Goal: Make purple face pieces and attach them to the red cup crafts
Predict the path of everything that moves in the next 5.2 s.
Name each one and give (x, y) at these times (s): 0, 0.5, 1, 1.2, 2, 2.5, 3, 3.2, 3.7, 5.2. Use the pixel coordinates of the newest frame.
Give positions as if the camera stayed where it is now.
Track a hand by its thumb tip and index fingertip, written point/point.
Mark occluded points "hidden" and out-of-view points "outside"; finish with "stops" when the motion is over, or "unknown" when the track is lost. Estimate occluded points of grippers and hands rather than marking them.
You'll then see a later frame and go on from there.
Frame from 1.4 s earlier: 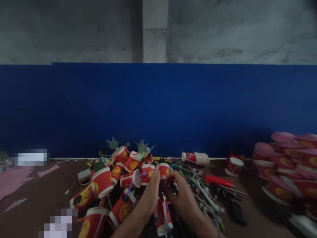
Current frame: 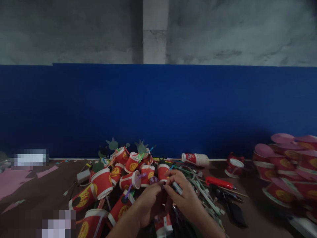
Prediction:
small purple paper piece: (163, 185) (166, 181) (165, 179) (166, 179) (165, 180) (167, 181) stops
left hand: (168, 184)/(171, 189) (167, 181)/(168, 190) (165, 178)/(169, 187) (166, 179)/(171, 185) (168, 184)/(169, 176) (166, 181)/(166, 186) (164, 181)/(167, 185) (163, 182)/(167, 185) (163, 182)/(168, 187) (166, 180)/(164, 184)
right hand: (167, 185)/(167, 189) (170, 180)/(170, 185) (170, 179)/(170, 185) (170, 178)/(169, 184) (169, 179)/(169, 184) (170, 176)/(170, 185) (170, 181)/(166, 183) stops

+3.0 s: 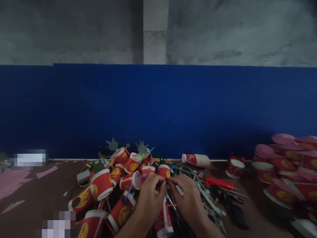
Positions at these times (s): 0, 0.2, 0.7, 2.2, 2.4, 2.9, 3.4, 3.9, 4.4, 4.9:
right hand: (170, 181)/(167, 183) (170, 181)/(166, 186) (170, 182)/(167, 188) (172, 181)/(171, 188) (179, 203)/(175, 203) (179, 205)/(175, 205) (166, 182)/(166, 186) (166, 185)/(165, 185) stops

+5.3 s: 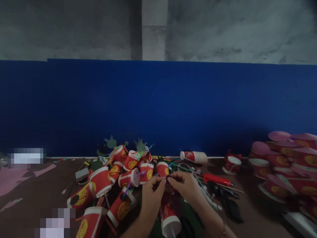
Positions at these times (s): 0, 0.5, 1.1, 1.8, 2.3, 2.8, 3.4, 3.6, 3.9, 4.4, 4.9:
red cup craft with purple face: (170, 216) (172, 211) (169, 207) (172, 211) (170, 216) (165, 211) (165, 213) (164, 212) (165, 212) (161, 211) (162, 211)
left hand: (165, 180)/(167, 182) (167, 187)/(168, 186) (166, 182)/(168, 188) (167, 185)/(170, 188) (168, 192)/(170, 193) (168, 195)/(170, 200) (169, 200)/(172, 203) (170, 199)/(171, 203) (170, 200)/(171, 204) (161, 204)/(165, 204) (169, 210)/(172, 214)
right hand: (167, 178)/(167, 182) (169, 175)/(169, 181) (171, 176)/(167, 174) (168, 175)/(168, 178) (169, 177)/(174, 183) (167, 179)/(166, 183) (165, 181)/(170, 190) (166, 179)/(169, 190) (167, 178)/(166, 188) (166, 182)/(161, 169) (165, 184)/(160, 177)

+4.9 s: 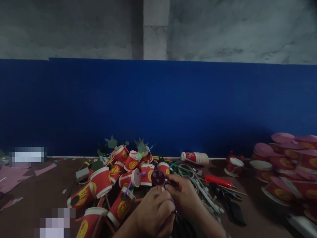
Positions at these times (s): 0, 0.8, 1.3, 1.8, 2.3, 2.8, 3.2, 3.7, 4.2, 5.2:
red cup craft with purple face: (163, 213) (162, 216) (164, 215) (177, 203) (171, 187) (164, 188) (164, 204) (164, 215) (166, 212) (168, 216)
red cup craft with green topper: (132, 161) (132, 161) (132, 161) (132, 161) (129, 179) (115, 154) (122, 158) (122, 168) stops
left hand: (170, 213)/(173, 216) (157, 198)/(165, 197) (141, 194)/(150, 181) (138, 199)/(145, 193) (133, 160)/(133, 159) (118, 145)/(117, 142) (118, 158)/(126, 148) (138, 178)/(145, 171) (165, 221)/(175, 217) (163, 199)/(167, 180)
right hand: (166, 186)/(161, 178) (167, 208)/(163, 199) (171, 207)/(174, 206) (182, 195)/(187, 196) (178, 181)/(182, 186) (173, 184)/(176, 190) (173, 194)/(175, 195) (173, 204)/(172, 207) (186, 180)/(182, 183) (179, 174)/(178, 177)

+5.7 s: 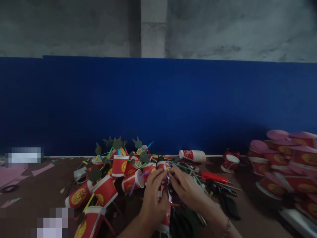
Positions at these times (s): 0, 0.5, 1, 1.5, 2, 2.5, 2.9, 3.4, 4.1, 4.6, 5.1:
small purple paper piece: hidden hidden hidden hidden hidden (147, 206) (162, 178) (162, 179) (165, 180) (163, 178) (162, 181)
left hand: (162, 189)/(168, 172) (160, 182)/(162, 168) (162, 180)/(166, 181) (157, 175)/(159, 175) (142, 230)/(151, 207) (144, 216)/(151, 207) (164, 182)/(157, 174) (163, 184)/(157, 172) (164, 188)/(167, 178) (154, 187)/(161, 171) (156, 187)/(160, 170)
right hand: (172, 177)/(169, 179) (169, 178)/(167, 186) (169, 181)/(169, 190) (175, 174)/(177, 184) (183, 182)/(183, 186) unknown

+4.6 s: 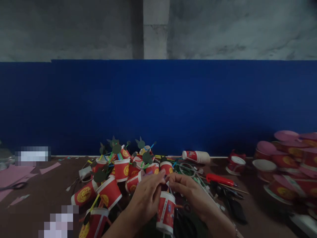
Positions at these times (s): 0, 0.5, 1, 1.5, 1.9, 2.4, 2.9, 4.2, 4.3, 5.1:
red cup craft with purple face: (166, 212) (166, 212) (166, 212) (166, 212) (166, 212) (166, 212) (166, 212) (166, 212) (166, 212) (168, 184)
small purple paper piece: (166, 178) (166, 181) (168, 179) (166, 179) (166, 180) (166, 180) (165, 180) (164, 181) (164, 180) (151, 168)
left hand: (157, 187)/(164, 171) (159, 187)/(163, 170) (160, 189)/(163, 172) (164, 186)/(163, 173) (166, 186)/(165, 188) (161, 181)/(162, 187) (162, 184)/(166, 188) (167, 184)/(163, 188) (164, 180)/(161, 185) (152, 167)/(149, 170)
right hand: (168, 183)/(172, 189) (167, 184)/(170, 191) (167, 184)/(171, 190) (167, 183)/(170, 188) (167, 183)/(169, 188) (171, 176)/(170, 180) (168, 181)/(165, 187) (169, 186)/(169, 190) (169, 183)/(167, 187) (175, 176)/(181, 184)

